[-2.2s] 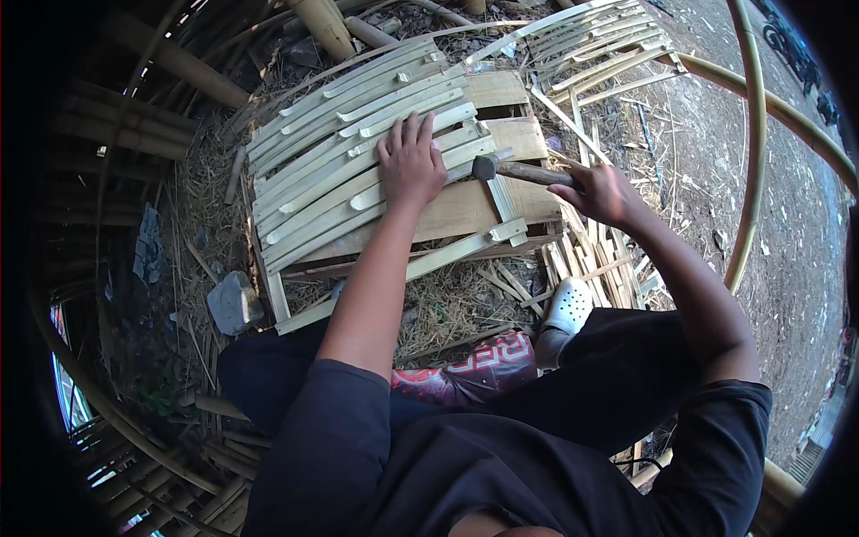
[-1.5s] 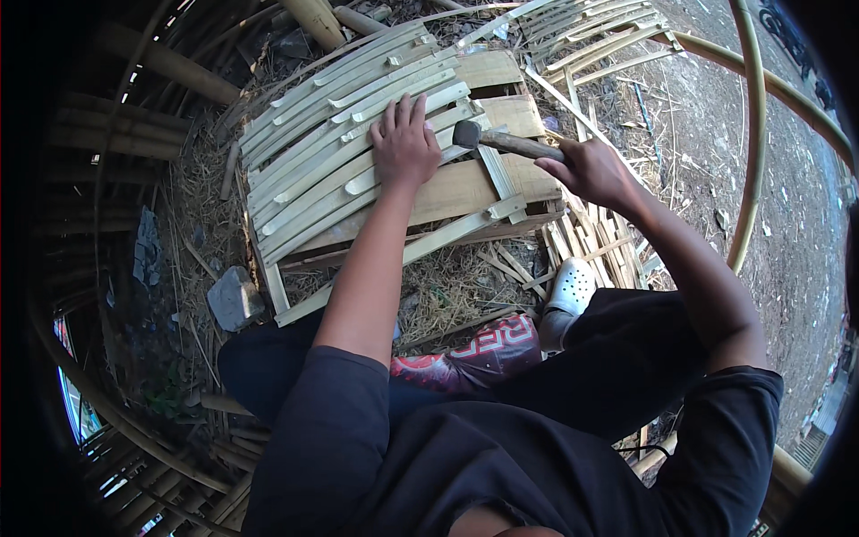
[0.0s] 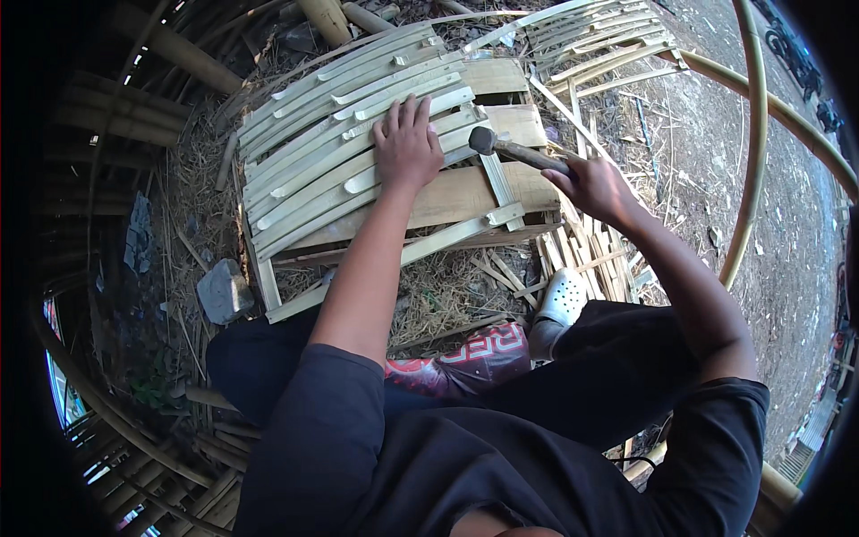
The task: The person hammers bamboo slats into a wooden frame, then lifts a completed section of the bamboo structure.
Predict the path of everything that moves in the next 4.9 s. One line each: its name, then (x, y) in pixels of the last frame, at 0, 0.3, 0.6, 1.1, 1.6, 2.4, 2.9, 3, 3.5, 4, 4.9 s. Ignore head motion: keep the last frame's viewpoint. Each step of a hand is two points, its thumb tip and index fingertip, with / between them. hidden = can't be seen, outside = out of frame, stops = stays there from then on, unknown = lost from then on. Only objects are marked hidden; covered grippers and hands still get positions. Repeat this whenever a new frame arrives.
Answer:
hammer with wooden handle: (513, 150) (513, 140) (518, 136) (517, 146) (566, 133) (517, 145) (585, 99) (531, 141) (522, 141) (550, 139) (612, 171)
right hand: (545, 173)/(576, 185) (552, 169)/(581, 179) (547, 170)/(573, 184) (549, 171)/(577, 186) (566, 171)/(584, 174) (548, 170)/(574, 199) (575, 152)/(584, 174) (562, 161)/(582, 194) (551, 167)/(577, 198) (564, 165)/(572, 206) (605, 175)/(611, 216)

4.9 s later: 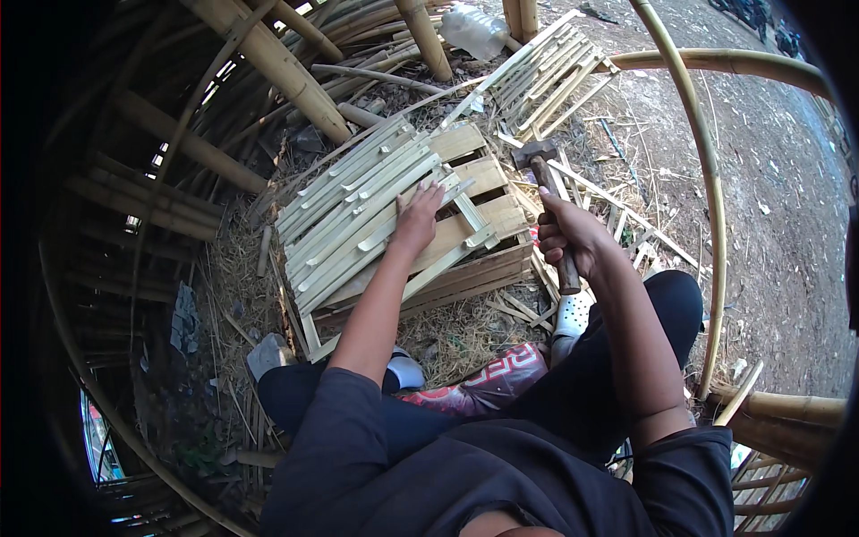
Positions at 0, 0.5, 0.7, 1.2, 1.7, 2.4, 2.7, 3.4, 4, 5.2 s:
hammer with wooden handle: (545, 181) (550, 176) (549, 178) (511, 189) (493, 212) (518, 198) (494, 206) (493, 223) (490, 208) (509, 228)
left hand: (429, 215)/(445, 186) (414, 215)/(426, 178) (415, 227)/(428, 186) (428, 204)/(420, 178) stops
right hand: (543, 186)/(555, 215) (539, 182)/(548, 209) (536, 181)/(549, 210) (520, 217)/(532, 249) (509, 237)/(533, 258) (518, 239)/(531, 260) (506, 245)/(524, 267) (494, 239)/(491, 270) (494, 220)/(489, 252) (543, 210)/(551, 196)

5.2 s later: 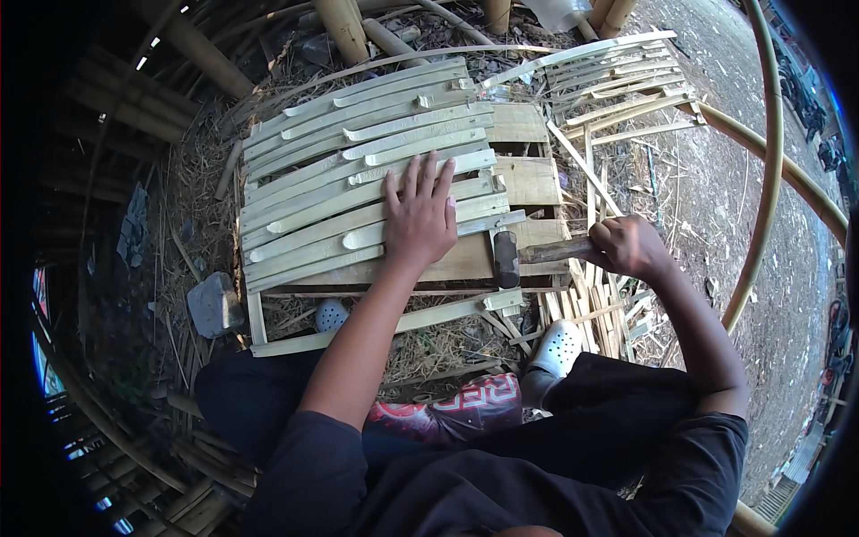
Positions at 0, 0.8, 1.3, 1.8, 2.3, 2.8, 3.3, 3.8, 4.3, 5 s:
hammer with wooden handle: (540, 254) (527, 309) (514, 260) (528, 229) (535, 209) (530, 217) (542, 201) (530, 219) (538, 229) (534, 220)
right hand: (586, 250)/(603, 240) (571, 275)/(590, 255) (563, 272)/(583, 259) (565, 260)/(590, 259) (568, 250)/(593, 255) (569, 252)/(595, 257) (571, 241)/(594, 247) (564, 252)/(591, 257) (570, 258)/(593, 256) (567, 252)/(593, 256)

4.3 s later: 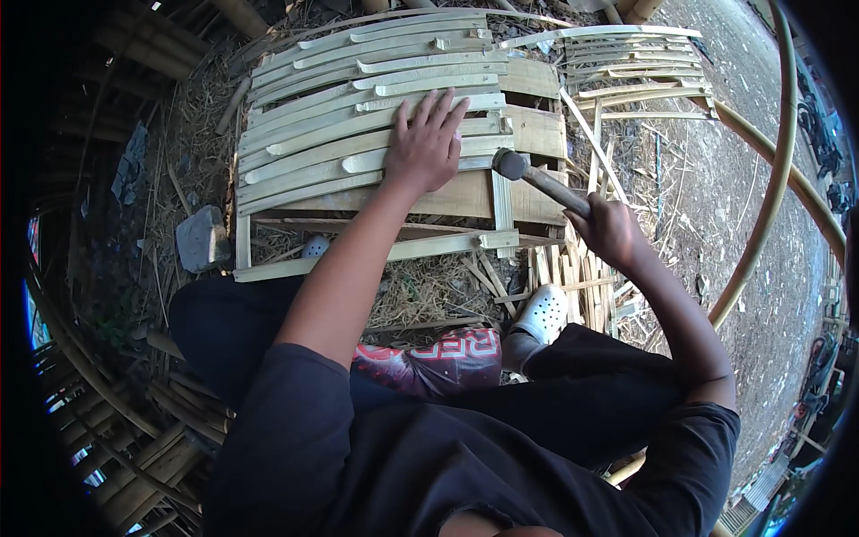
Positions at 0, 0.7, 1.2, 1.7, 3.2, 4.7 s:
hammer with wooden handle: (537, 179) (532, 171) (546, 156) (528, 177) (581, 130) (545, 151)
right hand: (567, 212)/(590, 214) (564, 206)/(590, 216) (569, 198)/(590, 212) (559, 211)/(586, 222) (597, 191)/(607, 207) (569, 195)/(587, 220)

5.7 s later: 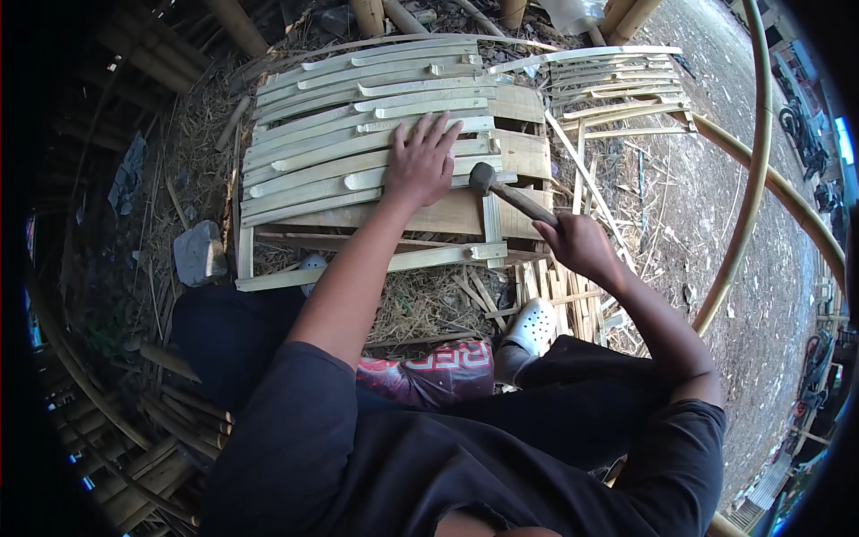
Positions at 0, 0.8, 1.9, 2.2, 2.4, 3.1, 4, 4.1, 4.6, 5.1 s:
hammer with wooden handle: (510, 195) (567, 159) (523, 185) stops
bamboo slat panel: (369, 154) (369, 154) (369, 154) (360, 149) (381, 133) (377, 140) (359, 104) (384, 97) (301, 80) (248, 84)
left hand: (447, 152)/(458, 120) (363, 213)/(371, 160) (303, 253)/(304, 199) (293, 236)/(287, 185) (274, 203)/(255, 168) (261, 198)/(259, 199) (252, 199)/(253, 204) (274, 194)/(277, 201) (246, 204)/(254, 214) (248, 207)/(256, 216)
right hand: (539, 222)/(563, 240) (567, 199)/(582, 210) (569, 314)/(582, 316) (534, 249)/(552, 258) (506, 188)/(539, 198) (480, 193)/(502, 209) (506, 87)/(494, 91) (529, 86)/(516, 84) (267, 96)/(306, 48) (156, 222)/(245, 39)

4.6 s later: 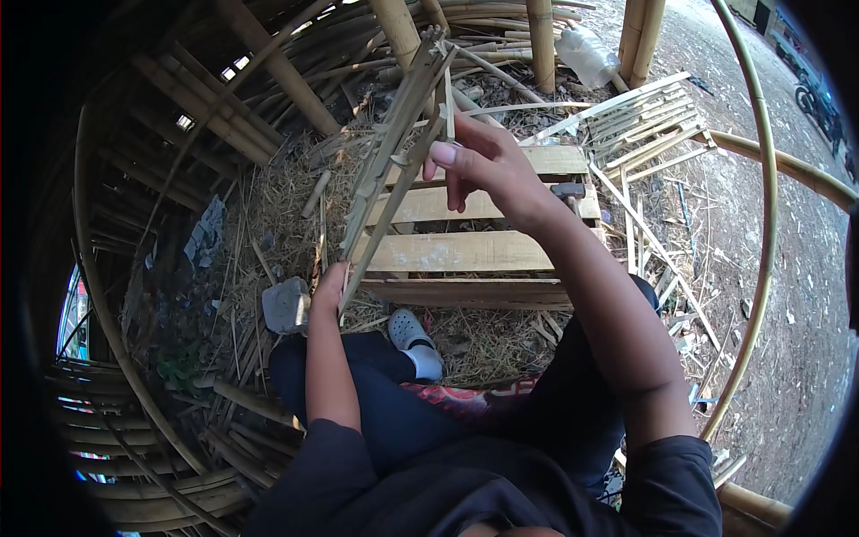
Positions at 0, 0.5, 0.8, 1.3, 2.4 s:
bamboo slat panel: (396, 154) (349, 156) (348, 156) (365, 158) (456, 202)
right hand: (429, 152)/(424, 128) (352, 213)/(386, 118) (353, 218)/(387, 126) (375, 213)/(404, 138) (572, 268)/(568, 285)

